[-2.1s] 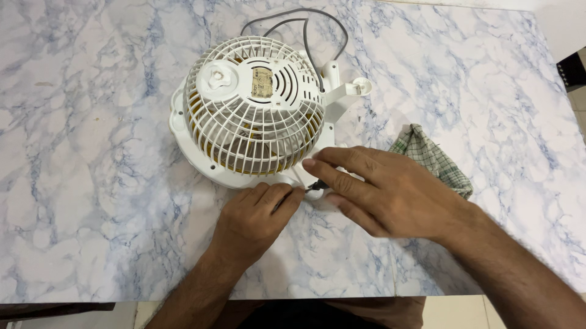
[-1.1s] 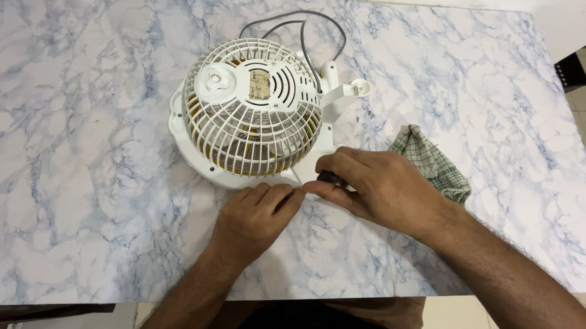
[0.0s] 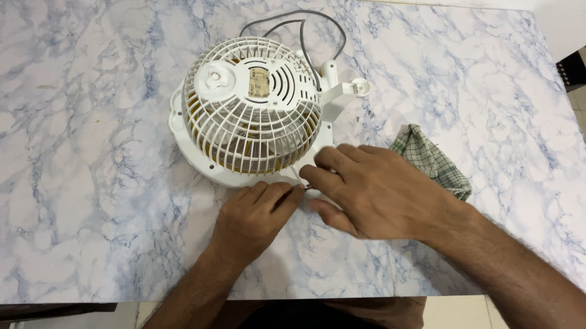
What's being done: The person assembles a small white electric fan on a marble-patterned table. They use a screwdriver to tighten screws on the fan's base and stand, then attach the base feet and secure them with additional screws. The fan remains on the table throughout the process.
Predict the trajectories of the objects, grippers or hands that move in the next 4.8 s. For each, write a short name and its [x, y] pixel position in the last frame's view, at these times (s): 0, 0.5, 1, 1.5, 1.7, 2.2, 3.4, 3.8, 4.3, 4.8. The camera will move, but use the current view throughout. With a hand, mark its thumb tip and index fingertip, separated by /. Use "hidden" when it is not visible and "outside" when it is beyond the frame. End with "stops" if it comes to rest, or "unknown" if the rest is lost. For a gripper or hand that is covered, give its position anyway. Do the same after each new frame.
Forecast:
left hand: [289, 202]/[295, 189] [289, 201]/[294, 190] [295, 203]/[292, 193] [303, 232]/[297, 192] [307, 234]/[300, 194] [307, 239]/[297, 193] [309, 237]/[300, 192] [305, 231]/[299, 191] stops
right hand: [314, 206]/[312, 173] [317, 202]/[306, 174] [323, 189]/[301, 165] [342, 198]/[304, 175] [346, 200]/[303, 182] [313, 206]/[319, 182] [311, 201]/[315, 183] [326, 191]/[293, 156] [316, 203]/[302, 181] [319, 202]/[298, 181]

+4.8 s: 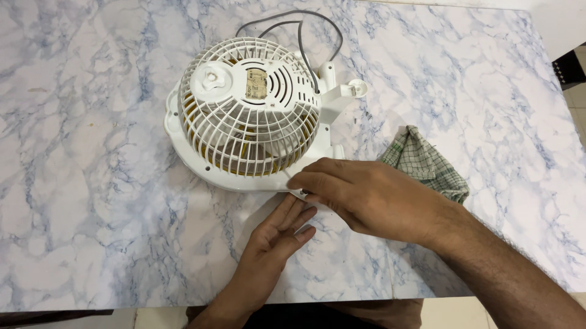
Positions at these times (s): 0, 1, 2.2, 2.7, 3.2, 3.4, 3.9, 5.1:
black-handled screwdriver: [305, 192] [310, 184] [307, 185] [310, 183] [313, 181] [311, 187] hidden hidden
left hand: [301, 235]/[297, 192] [301, 235]/[298, 191] [302, 239]/[295, 192] [305, 243]/[294, 193] [300, 236]/[295, 193] [297, 238]/[295, 195] [294, 243]/[295, 194] [269, 208]/[263, 199]
right hand: [316, 204]/[295, 182] [315, 198]/[296, 156] [304, 199]/[286, 150] [308, 205]/[314, 184] [309, 196]/[296, 147] [331, 194]/[291, 155] [300, 201]/[314, 186] [301, 213]/[284, 190]

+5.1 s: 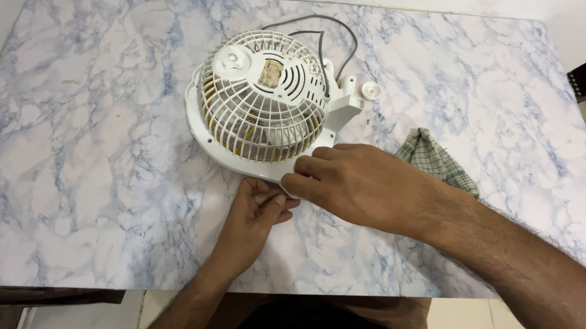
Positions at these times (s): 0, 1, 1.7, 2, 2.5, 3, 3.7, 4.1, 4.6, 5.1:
black-handled screwdriver: hidden hidden hidden [286, 185] [290, 183] [294, 181] hidden hidden [303, 185] [315, 173]
left hand: [279, 199]/[274, 191] [281, 198]/[278, 198] [284, 197]/[276, 206] [285, 197]/[280, 202] [286, 197]/[276, 205] [286, 196]/[278, 196] [289, 196]/[293, 187] [290, 201]/[295, 193] stops
right hand: [312, 202]/[297, 180] [306, 193]/[304, 181] [297, 192]/[323, 180] [295, 184]/[292, 179] [287, 205]/[311, 191] [299, 183]/[295, 165] [330, 197]/[303, 187] [295, 212]/[296, 189] [294, 201]/[307, 187] [312, 197]/[291, 175]

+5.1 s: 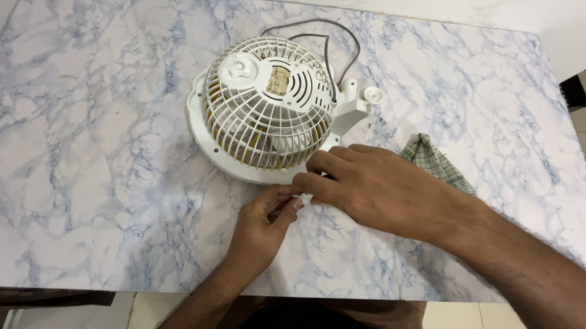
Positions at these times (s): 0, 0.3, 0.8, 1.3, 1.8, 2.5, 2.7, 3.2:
black-handled screwdriver: [326, 176] hidden hidden hidden [324, 181] [428, 140] [429, 137] [364, 196]
left hand: [299, 204]/[301, 192] [300, 203]/[304, 192] [298, 205]/[303, 192] [298, 204]/[303, 192] [298, 203]/[303, 189] [305, 214]/[306, 191] [278, 197]/[275, 176] [209, 136]/[187, 104]
right hand: [323, 201]/[302, 178] [343, 199]/[303, 189] [327, 206]/[311, 186] [305, 208]/[323, 197] [312, 197]/[330, 183] [412, 149]/[414, 135] [418, 146]/[420, 136] [335, 206]/[347, 163]

